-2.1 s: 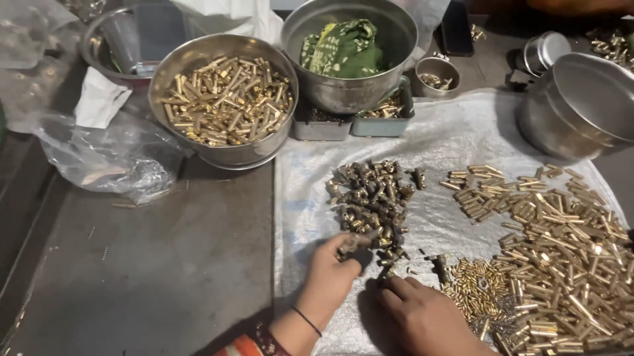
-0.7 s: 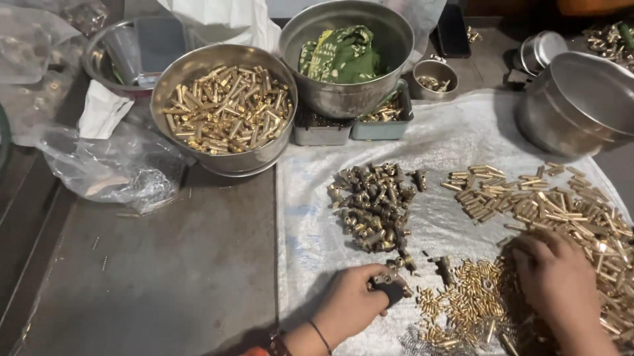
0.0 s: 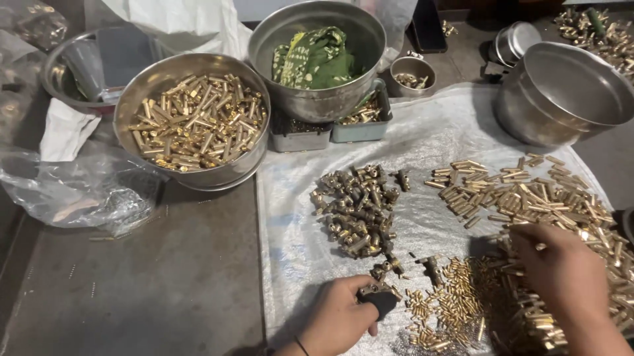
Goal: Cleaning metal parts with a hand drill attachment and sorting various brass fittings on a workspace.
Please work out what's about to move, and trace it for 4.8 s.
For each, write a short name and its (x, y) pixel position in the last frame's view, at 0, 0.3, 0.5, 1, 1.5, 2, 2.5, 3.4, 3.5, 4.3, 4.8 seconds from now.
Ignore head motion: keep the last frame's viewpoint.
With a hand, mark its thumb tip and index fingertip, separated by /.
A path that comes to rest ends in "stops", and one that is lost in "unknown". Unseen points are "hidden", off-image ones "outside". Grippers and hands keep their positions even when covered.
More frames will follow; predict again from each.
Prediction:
bunch of brass valve fittings: (379, 291) (381, 294) (381, 287) (390, 299) (372, 326) (364, 306) (362, 304) (317, 284) (241, 262) (137, 293) (137, 293)
short brass spindle: (519, 226) (399, 283) (402, 285) (399, 292) hidden hidden hidden hidden hidden hidden hidden
left hand: (379, 307)/(387, 297) (382, 315)/(396, 297) (379, 309)/(395, 289) (389, 321)/(400, 308) (395, 300)/(400, 315) (371, 274)/(382, 293) (361, 274)/(365, 283) (314, 278)/(326, 261) (253, 270)/(253, 251) outside/(420, 352) (375, 304)/(390, 282)
right hand: (516, 241)/(517, 229) (415, 287)/(409, 276) (410, 293)/(403, 274) (413, 288)/(406, 278) (404, 311)/(396, 288) (411, 283)/(408, 265) (397, 304)/(387, 287) (422, 291)/(426, 279) (470, 299)/(470, 289) outside/(442, 345) (445, 268)/(445, 251)

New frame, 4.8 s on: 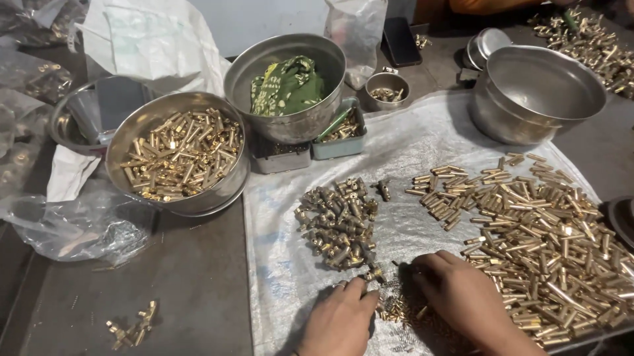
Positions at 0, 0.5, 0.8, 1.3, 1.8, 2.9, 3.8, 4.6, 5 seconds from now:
tarnished brass valve body: (365, 278) (338, 292) (339, 290) (350, 310) (386, 317) (366, 315) (365, 310) (364, 310) (372, 317)
short brass spindle: hidden hidden hidden hidden hidden hidden hidden (382, 296) (374, 309)
left hand: (357, 321)/(371, 297) (349, 303)/(351, 286) (345, 315)/(352, 275) (350, 330)/(359, 296) (385, 337)/(395, 310) (364, 334)/(381, 320) (368, 337)/(387, 312) (367, 327)/(377, 313) (366, 338)/(382, 321)
right hand: (419, 279)/(419, 262) (378, 274)/(375, 257) (379, 279)/(377, 262) (387, 317)/(387, 312) (437, 295)/(438, 288) (388, 276)/(392, 262) (467, 238)/(463, 219) (395, 301)/(387, 284) (388, 306)/(380, 292)

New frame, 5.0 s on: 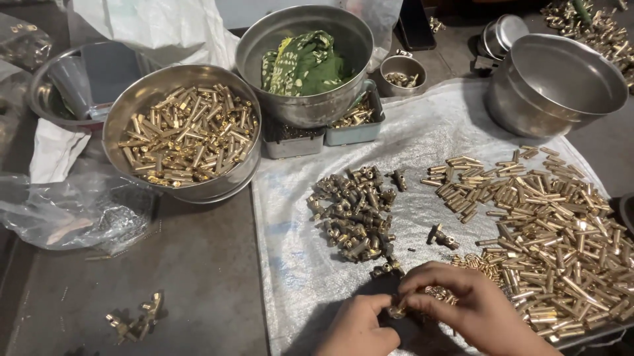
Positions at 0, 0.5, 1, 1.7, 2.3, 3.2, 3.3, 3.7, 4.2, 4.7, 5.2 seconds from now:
tarnished brass valve body: (395, 311) (382, 316) (381, 315) (376, 312) (379, 306) (384, 320) (392, 309) hidden hidden hidden hidden
tarnished brass valve body: (442, 237) (442, 237) (442, 237) (442, 237) (442, 237) (442, 237) (442, 237) (437, 236) (376, 287) (383, 291) (390, 301)
left hand: (391, 333)/(405, 315) (384, 295)/(394, 302) (384, 289)/(391, 312) (367, 282)/(382, 304) (370, 276)/(388, 297) (378, 296)/(392, 305) (385, 287)/(404, 319) (393, 307)/(406, 314) (391, 303)/(402, 295) (391, 318)/(408, 296) (404, 322)/(406, 316)
right hand: (417, 301)/(407, 287) (478, 254)/(475, 247) (448, 277)/(447, 265) (399, 317)/(397, 307) (395, 308)/(397, 297) (401, 317)/(406, 308) (412, 304)/(410, 293) (450, 244)/(450, 230) (440, 261)/(434, 240) (449, 271)/(445, 253) (426, 287)/(426, 268)

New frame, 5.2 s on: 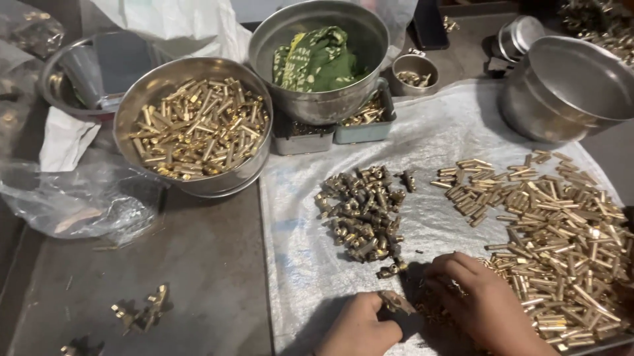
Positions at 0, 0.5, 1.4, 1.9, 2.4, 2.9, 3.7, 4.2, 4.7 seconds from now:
tarnished brass valve body: (396, 302) (400, 309) (397, 306) (398, 310) stops
left hand: (410, 323)/(412, 317) (403, 335)/(417, 319) (407, 330)/(405, 319) (407, 331)/(409, 321) (405, 334)/(403, 323) (404, 341)/(396, 324) (403, 340)/(397, 323) (404, 338)/(396, 323) (406, 341)/(404, 318)
right hand: (433, 288)/(434, 270) (439, 296)/(433, 277) (414, 320)/(416, 312) (418, 312)/(416, 304) (417, 314)/(416, 304) (415, 316)/(413, 306) (415, 314)/(414, 304) (418, 311)/(418, 300) (415, 315)/(415, 306)

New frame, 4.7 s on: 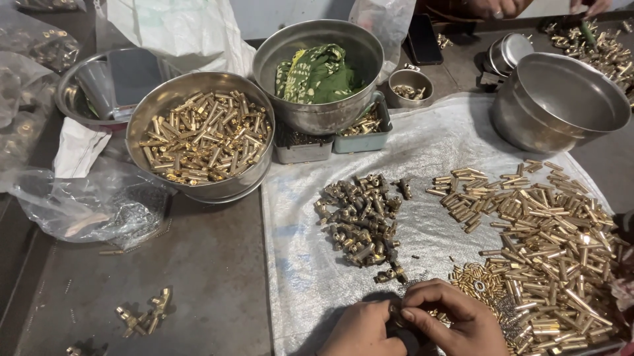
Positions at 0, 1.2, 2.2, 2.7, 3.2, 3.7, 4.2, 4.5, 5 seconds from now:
left hand: (402, 341)/(401, 319) (397, 343)/(394, 327) (396, 347)/(389, 329) (397, 344)/(393, 323) (397, 340)/(394, 322) (399, 337)/(396, 318) (400, 337)/(400, 318) (399, 335)/(398, 324) (392, 333)/(406, 317)
right hand: (411, 315)/(411, 306) (411, 315)/(409, 305) (410, 316)/(408, 306) (410, 316)/(408, 306) (409, 316)/(406, 306) (410, 317)/(408, 308) (408, 321)/(410, 315) (407, 318)/(408, 312) (432, 304)/(428, 292)

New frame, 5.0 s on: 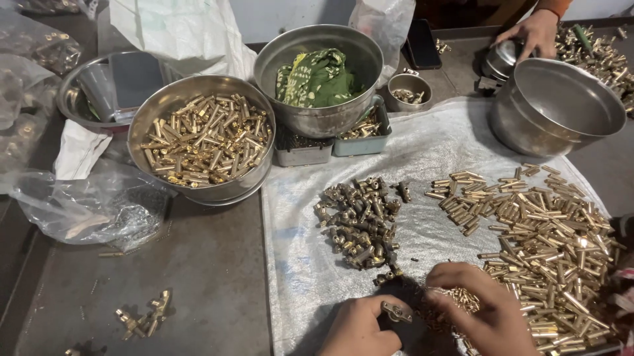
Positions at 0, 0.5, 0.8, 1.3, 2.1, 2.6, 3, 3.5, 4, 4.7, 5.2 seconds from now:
tarnished brass valve body: (396, 311) (396, 320) (403, 322) (401, 324) (395, 312) (394, 311) (388, 302) (389, 303) (393, 312) (398, 321) (399, 322)
short brass spindle: hidden hidden hidden hidden hidden (436, 297) (419, 301) (415, 307) (424, 284) (405, 313) hidden
left hand: (391, 334)/(405, 318) (392, 342)/(408, 318) (395, 347)/(412, 322) (398, 348)/(411, 326) (391, 335)/(402, 316) (394, 332)/(411, 307) (389, 328)/(406, 305) (392, 325)/(402, 305) (391, 334)/(410, 310) (409, 343)/(416, 335) (398, 308)/(410, 321)
right hand: (431, 305)/(427, 293) (483, 282)/(484, 255) (504, 282)/(500, 258) (495, 283)/(494, 267) (490, 282)/(487, 262) (445, 304)/(435, 287) (435, 307)/(426, 293) (422, 316)/(414, 290) (441, 283)/(435, 270) (414, 323)/(411, 313) (418, 321)/(409, 305)

